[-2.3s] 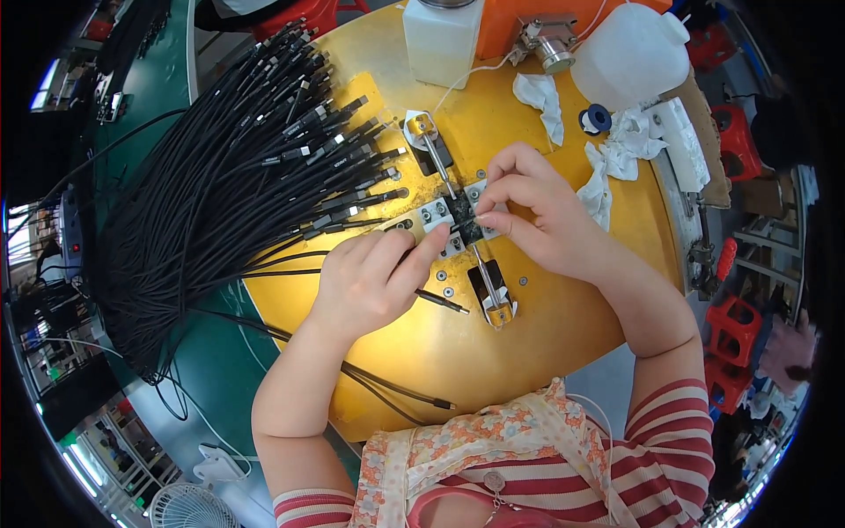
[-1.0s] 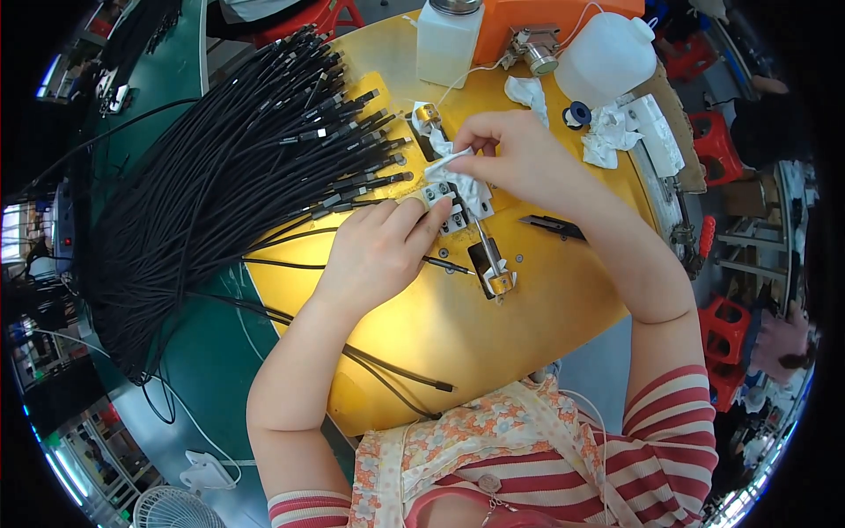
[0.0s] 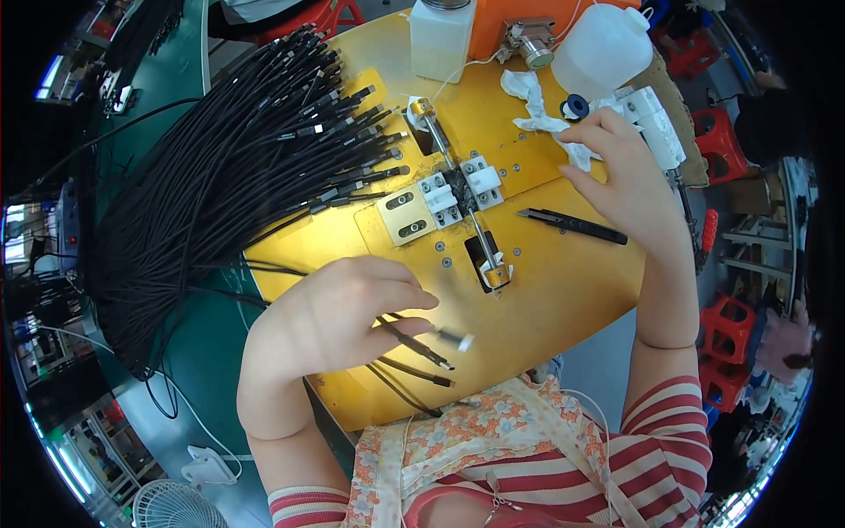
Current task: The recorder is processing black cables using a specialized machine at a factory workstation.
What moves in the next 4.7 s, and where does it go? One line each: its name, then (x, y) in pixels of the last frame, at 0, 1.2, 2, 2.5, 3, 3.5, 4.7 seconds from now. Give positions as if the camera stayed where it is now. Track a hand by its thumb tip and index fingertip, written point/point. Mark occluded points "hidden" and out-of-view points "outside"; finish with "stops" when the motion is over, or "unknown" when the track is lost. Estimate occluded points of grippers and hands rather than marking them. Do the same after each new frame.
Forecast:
black USB cable: (442, 334) (332, 342) stops
black USB cable: (407, 341) (432, 213) (426, 208) (335, 315) stops
left hand: (405, 304)/(427, 289) (399, 235)/(426, 205) (394, 233)/(428, 204) (382, 280)/(379, 274) (254, 226)/(252, 196) (241, 210)/(225, 206) (267, 208)/(218, 166)
right hand: (567, 167)/(564, 140) (474, 198)/(469, 190) (481, 211)/(478, 202) (485, 207)/(488, 196) (490, 204)/(486, 197) (495, 199)/(489, 193) (251, 233)/(243, 218)

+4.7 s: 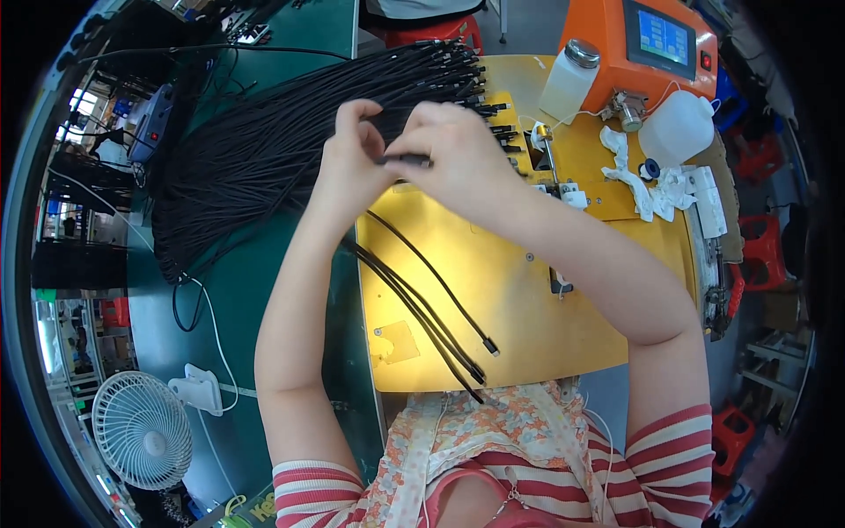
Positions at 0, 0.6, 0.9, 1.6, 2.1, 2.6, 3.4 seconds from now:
black USB cable: (403, 158) (378, 139) (394, 184) (455, 300) (487, 365) (518, 373) (433, 379)
left hand: (401, 162)/(374, 112) (385, 176)/(360, 129) (311, 185)/(301, 185) (277, 191)/(270, 200) (581, 436)/(559, 428) (583, 484)/(587, 470) (108, 258)/(118, 231)
right hand: (397, 168)/(395, 155) (395, 146)/(401, 146) (545, 160)/(526, 169) unknown

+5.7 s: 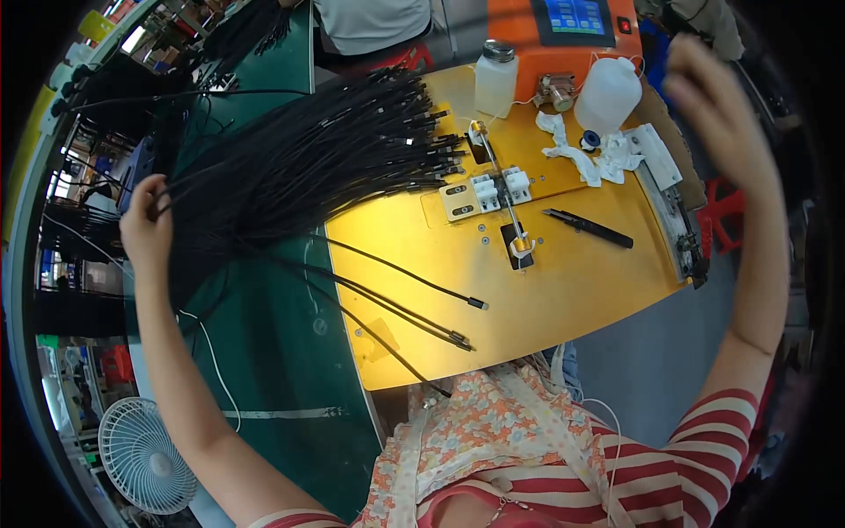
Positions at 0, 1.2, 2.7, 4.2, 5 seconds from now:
black USB cable: hidden (482, 212) (484, 235) (501, 261) (512, 305)
black USB cable: hidden (458, 231) (444, 237) (466, 270) hidden
left hand: (172, 194)/(163, 178) (457, 226)/(475, 196) (469, 233)/(479, 203) (489, 260)/(488, 240) (504, 283)/(477, 279)
right hand: (682, 83)/(678, 53) (509, 200)/(503, 192) (517, 207)/(519, 214) (522, 246)/(525, 231) (515, 281)/(524, 270)

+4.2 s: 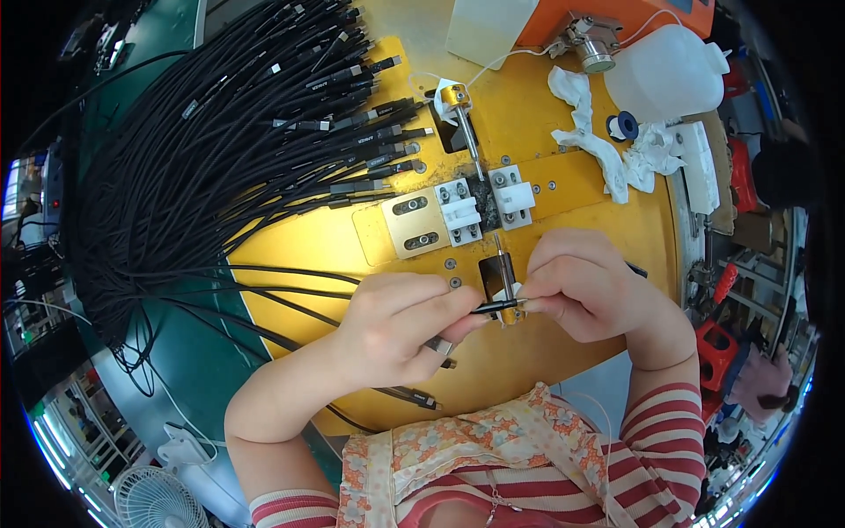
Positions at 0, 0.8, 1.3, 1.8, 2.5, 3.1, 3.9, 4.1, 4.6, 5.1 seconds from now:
black USB cable: (486, 308) (496, 367) (502, 384) (486, 368) (455, 349) (455, 349) (455, 349) (455, 349) (455, 349) hidden
black USB cable: (440, 346) hidden hidden (476, 329) (460, 211) (461, 237) (466, 271) (463, 271) (467, 284) (466, 363)
left hand: (471, 321)/(473, 301) (491, 359)/(455, 362) (481, 383)/(442, 379) (486, 340)/(503, 277) (412, 240)/(454, 211) (415, 256)/(456, 230) (444, 286)/(466, 248) (446, 285)/(461, 248) (454, 298)/(472, 266) (455, 375)/(445, 372)
right hand: (522, 309)/(532, 297) (506, 354)/(523, 350) (516, 398)/(553, 377) (517, 346)/(502, 330) (506, 223)/(505, 207) (522, 249)/(519, 219) (525, 269)/(539, 266) (523, 256)/(530, 275) (511, 279)/(516, 279) (496, 373)/(501, 367)

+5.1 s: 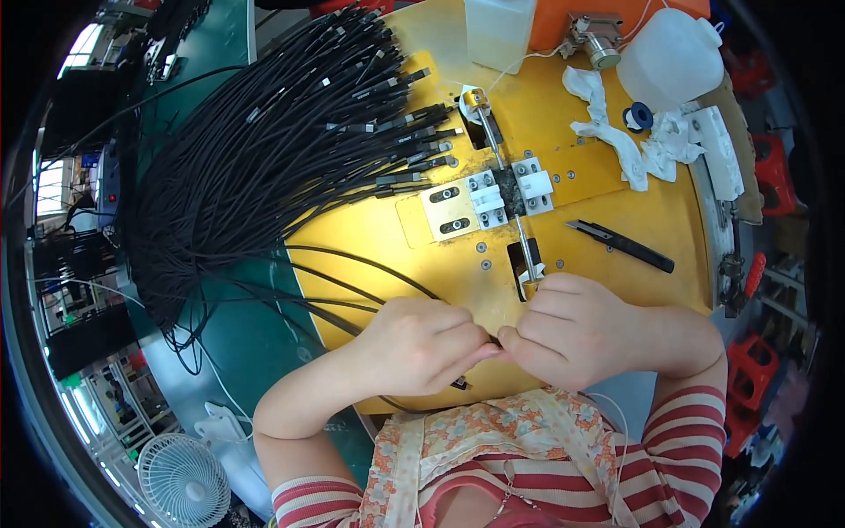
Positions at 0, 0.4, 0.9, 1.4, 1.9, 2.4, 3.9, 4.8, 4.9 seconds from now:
black USB cable: (492, 341) (439, 317) (462, 352) stops
small bunch of black cables: hidden hidden (410, 276) (478, 255) (460, 240) (466, 238) (460, 247) (463, 244) (466, 241)
left hand: (481, 351)/(471, 347) (372, 248)/(368, 229) (398, 237)/(389, 213) (479, 256)/(485, 217) (455, 238)/(464, 215) (443, 237)/(482, 200) (433, 246)/(478, 215) (446, 236)/(485, 205) (447, 239)/(481, 206)
right hand: (519, 350)/(522, 341) (497, 385)/(491, 364) (520, 300)/(525, 284) (532, 256)/(528, 245) (526, 220)/(522, 209) (526, 209)/(526, 198) (527, 212)/(528, 201) (509, 278)/(494, 265) (521, 270)/(511, 258)

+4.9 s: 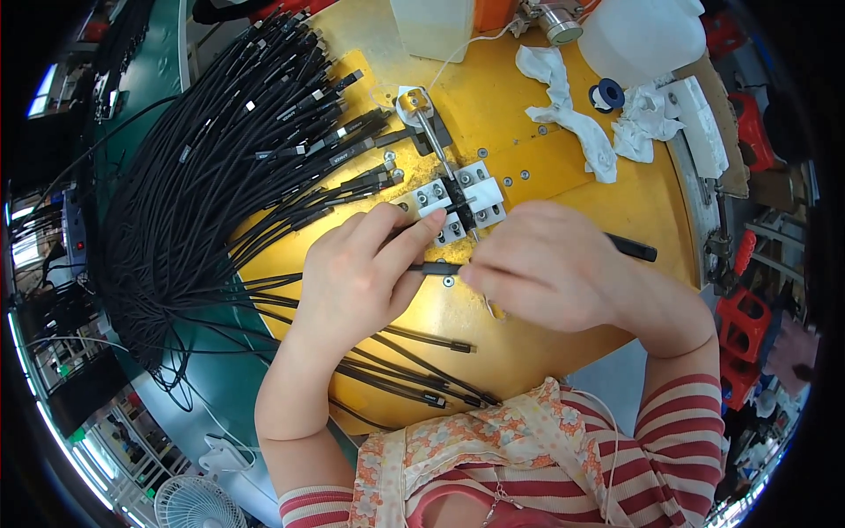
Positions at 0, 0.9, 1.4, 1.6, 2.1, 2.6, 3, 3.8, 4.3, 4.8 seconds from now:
small bunch of black cables: (422, 268) (444, 212) (446, 212) (446, 213) (421, 347) (397, 381) stops
small bunch of black cables: hidden hidden hidden hidden (303, 213) (310, 236) (345, 332) (430, 280) (432, 271) (429, 284)
left hand: (406, 257)/(438, 218) (400, 254)/(435, 216) (396, 249)/(432, 218) (397, 251)/(432, 218) (394, 343)/(391, 324) (278, 258)/(265, 238) (299, 268)/(294, 241) (407, 252)/(438, 217) (404, 249)/(437, 216) (403, 256)/(438, 214)
right hand: (489, 286)/(476, 277) (489, 207)/(494, 200) (501, 223)/(494, 209) (500, 228)/(494, 214) (501, 227)/(504, 220) (500, 230)/(511, 225) (499, 232)/(496, 219) (489, 214)/(486, 202) (503, 224)/(493, 203) (491, 305)/(473, 290)

